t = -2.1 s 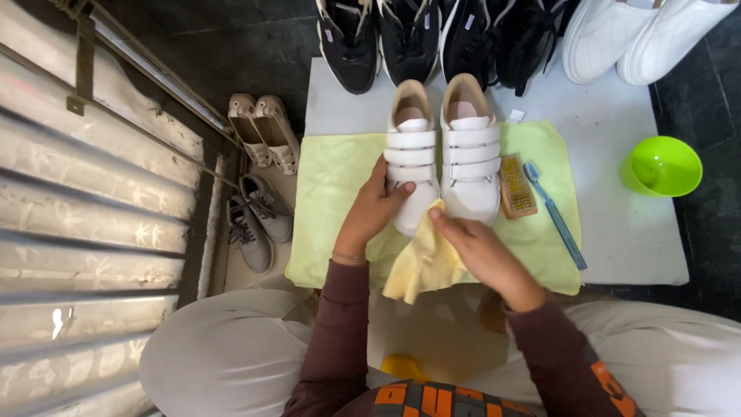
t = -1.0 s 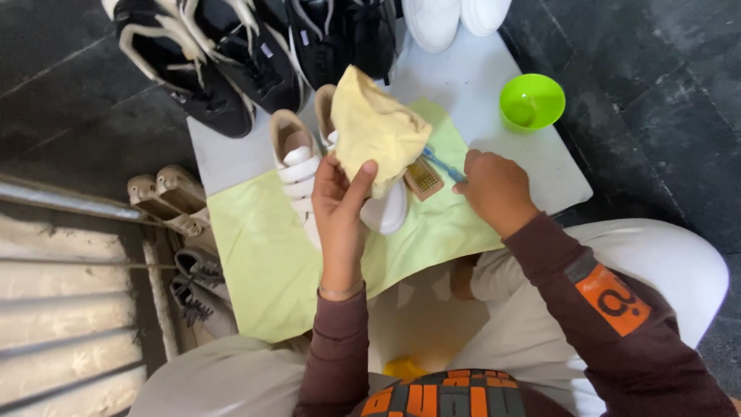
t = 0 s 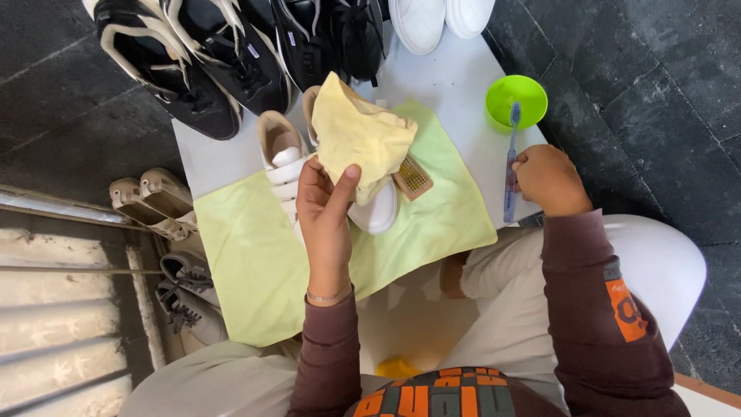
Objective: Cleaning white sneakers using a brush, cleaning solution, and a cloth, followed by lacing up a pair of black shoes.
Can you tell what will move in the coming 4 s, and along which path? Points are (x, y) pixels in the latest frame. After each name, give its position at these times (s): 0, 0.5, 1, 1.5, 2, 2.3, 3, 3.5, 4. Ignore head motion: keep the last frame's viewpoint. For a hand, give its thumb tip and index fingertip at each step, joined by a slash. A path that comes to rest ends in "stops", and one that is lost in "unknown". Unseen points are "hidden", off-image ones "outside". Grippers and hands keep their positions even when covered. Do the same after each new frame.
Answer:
yellow cleaning cloth: (360, 134) (323, 133) (299, 137) (307, 134) (386, 143) (403, 145) (411, 145) (429, 125) (429, 125)
blue toothbrush: (511, 162) (507, 173) (471, 158) stops
wooden scrub brush: (412, 177) (412, 177) (401, 167) (424, 107) (442, 97) (423, 84) stops
white velcro sneaker: (373, 206) (373, 206) (373, 206) (373, 206) (373, 206) (373, 206) (373, 206) (373, 206) (315, 165)
left hand: (355, 167)/(342, 158) (321, 168)/(308, 159) (301, 171)/(287, 163) (307, 170)/(292, 158) (380, 169)/(370, 166) (383, 174)/(381, 163) (264, 201)/(238, 165) (298, 179)/(255, 153) (297, 177)/(254, 154)
right hand: (515, 180)/(518, 166) (504, 144)/(512, 139) (407, 188)/(418, 160) (427, 138)/(447, 116) (458, 116)/(465, 119) (415, 122)/(420, 94) (405, 125)/(398, 108) (370, 151)/(365, 121) (320, 181)/(320, 122)

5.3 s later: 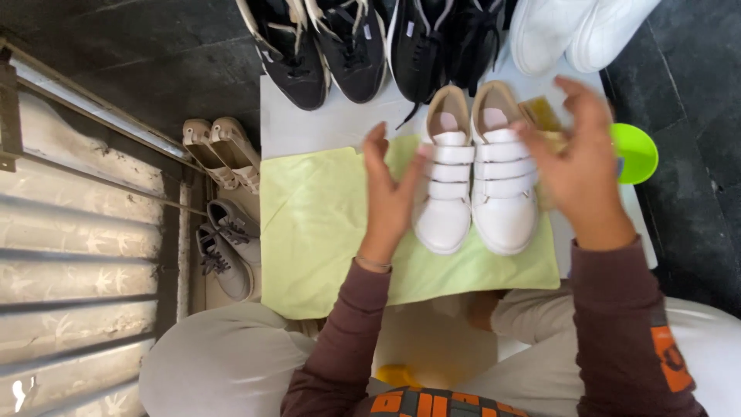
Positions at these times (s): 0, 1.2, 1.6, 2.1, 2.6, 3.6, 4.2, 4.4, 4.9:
white velcro sneaker: (446, 170) (410, 166) (410, 166) (410, 166) (410, 166) (443, 169) (444, 29) (437, 4) outside
white velcro sneaker: (504, 168) (464, 161) (464, 161) (464, 161) (464, 161) (491, 163) (508, 29) (498, 4) outside
black leather lace-up shoe: (419, 49) (435, 11) (399, 85) (339, 209) (345, 196) (368, 207) stops
black leather lace-up shoe: (475, 42) (488, 4) (401, 83) (277, 196) (317, 212) (312, 187) stops
left hand: (426, 157)/(390, 127) (344, 148)/(356, 141) (306, 160)/(305, 155) (195, 191)/(266, 175) (296, 213)/(280, 203) (456, 168)/(452, 116) (441, 56)/outside (438, 29)/outside (439, 33)/outside
right hand: (516, 133)/(552, 85) outside unknown

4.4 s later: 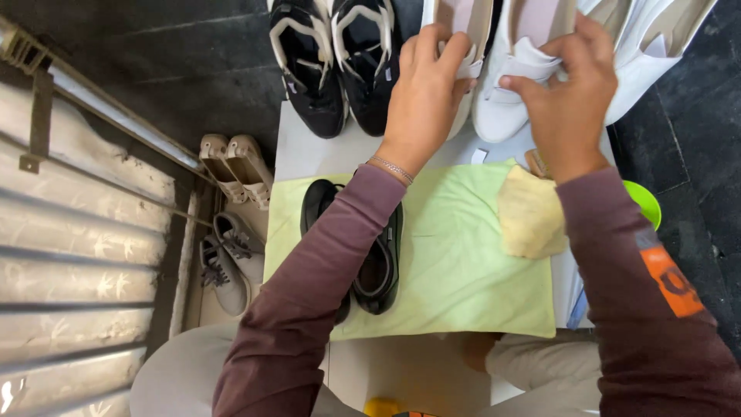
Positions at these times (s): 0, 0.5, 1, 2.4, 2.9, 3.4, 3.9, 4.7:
white velcro sneaker: (461, 64) (461, 49) (455, 48) (451, 65) (453, 64) (435, 81) stops
white velcro sneaker: (519, 67) (511, 61) (517, 63) (506, 60) (502, 59) (504, 57) (492, 80) (492, 80)
black leather lace-up shoe: (380, 257) (380, 257) (380, 257) (380, 257) (380, 257) (380, 257) (380, 257) (393, 228)
black leather lace-up shoe: (320, 214) (320, 214) (320, 214) (320, 214) (320, 214) (320, 214) (320, 214) (333, 242)
left hand: (459, 84)/(466, 43) (459, 84)/(470, 44) (459, 96)/(459, 45) (432, 107)/(451, 59) (435, 103)/(444, 39) (415, 108)/(410, 44) (345, 162)/(344, 129) (334, 254)/(310, 226)
right hand: (504, 86)/(541, 58) (492, 83)/(523, 67) (493, 101)/(537, 38) (490, 83)/(512, 73) (487, 87)/(512, 49) (510, 86)/(531, 35) (518, 154)/(519, 127) (423, 249)/(426, 214)

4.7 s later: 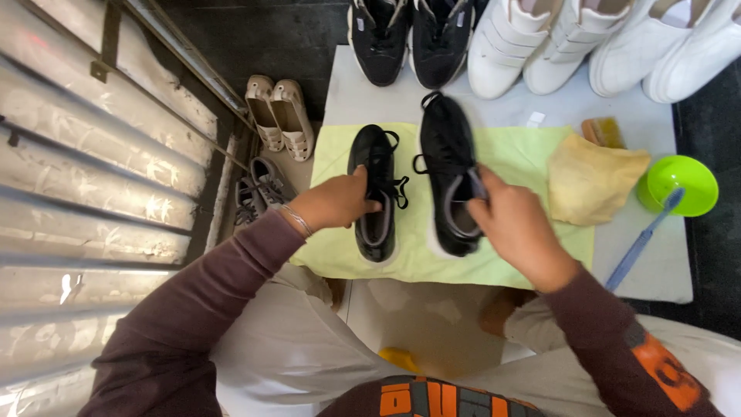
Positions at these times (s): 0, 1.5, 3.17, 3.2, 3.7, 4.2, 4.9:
black leather lace-up shoe: (450, 174) (507, 212) (501, 177) stops
black leather lace-up shoe: (374, 192) (461, 158) (524, 184) (525, 182) (521, 183) (524, 185) (531, 186)
left hand: (378, 200)/(355, 173) (373, 224)/(390, 195) (497, 169)/(521, 136) (499, 170)/(523, 137) (494, 171)/(521, 149) (506, 178)/(524, 163) (517, 173)/(545, 165)
right hand: (473, 202)/(478, 172) (500, 183)/(500, 176) (541, 180)/(545, 176) (547, 177)/(550, 175) outside/(734, 140) (569, 292)/(561, 308) (545, 173)/(537, 166)

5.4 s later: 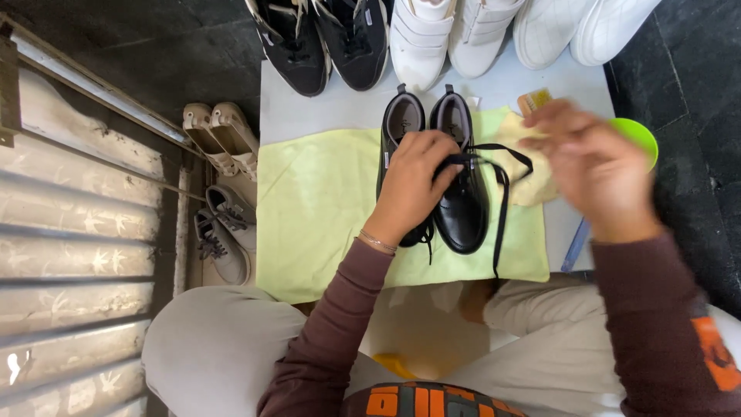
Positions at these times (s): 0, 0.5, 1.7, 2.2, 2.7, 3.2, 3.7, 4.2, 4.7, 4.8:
left hand: (455, 170)/(455, 155) (402, 185)/(402, 167) (446, 167)/(448, 152) (446, 162)/(443, 156) (447, 165)/(443, 163) (451, 160)/(446, 163) (456, 164)/(445, 159) (443, 159)/(438, 168) (458, 176)/(456, 144) (454, 173)/(452, 141)
right hand: (559, 148)/(555, 153) (468, 191)/(464, 166) (470, 163)/(468, 153) (475, 154)/(475, 150) (466, 158)/(467, 153) (465, 157)/(465, 151) (472, 164)/(474, 150) (482, 155)/(483, 155) (468, 162)/(468, 154) (476, 159)/(477, 154)

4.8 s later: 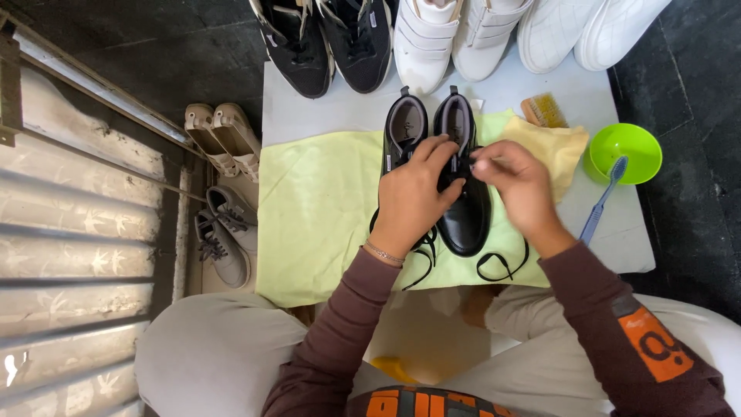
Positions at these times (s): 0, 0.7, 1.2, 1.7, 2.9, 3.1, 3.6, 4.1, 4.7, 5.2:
left hand: (457, 177)/(455, 145) (457, 184)/(447, 143) (451, 183)/(444, 144) (452, 183)/(444, 144) (446, 167)/(439, 169) (437, 168)/(432, 171) (437, 158)/(431, 162) (452, 170)/(442, 170) (461, 197)/(454, 148) (437, 187)/(450, 149)
right hand: (479, 163)/(479, 157) (531, 135)/(517, 147) (570, 113)/(565, 124) (599, 114)/(593, 124) (468, 165)/(458, 136) (469, 164)/(459, 135) (473, 165)/(461, 138) (473, 166)/(460, 139) (468, 157)/(464, 152) (517, 228)/(507, 221)

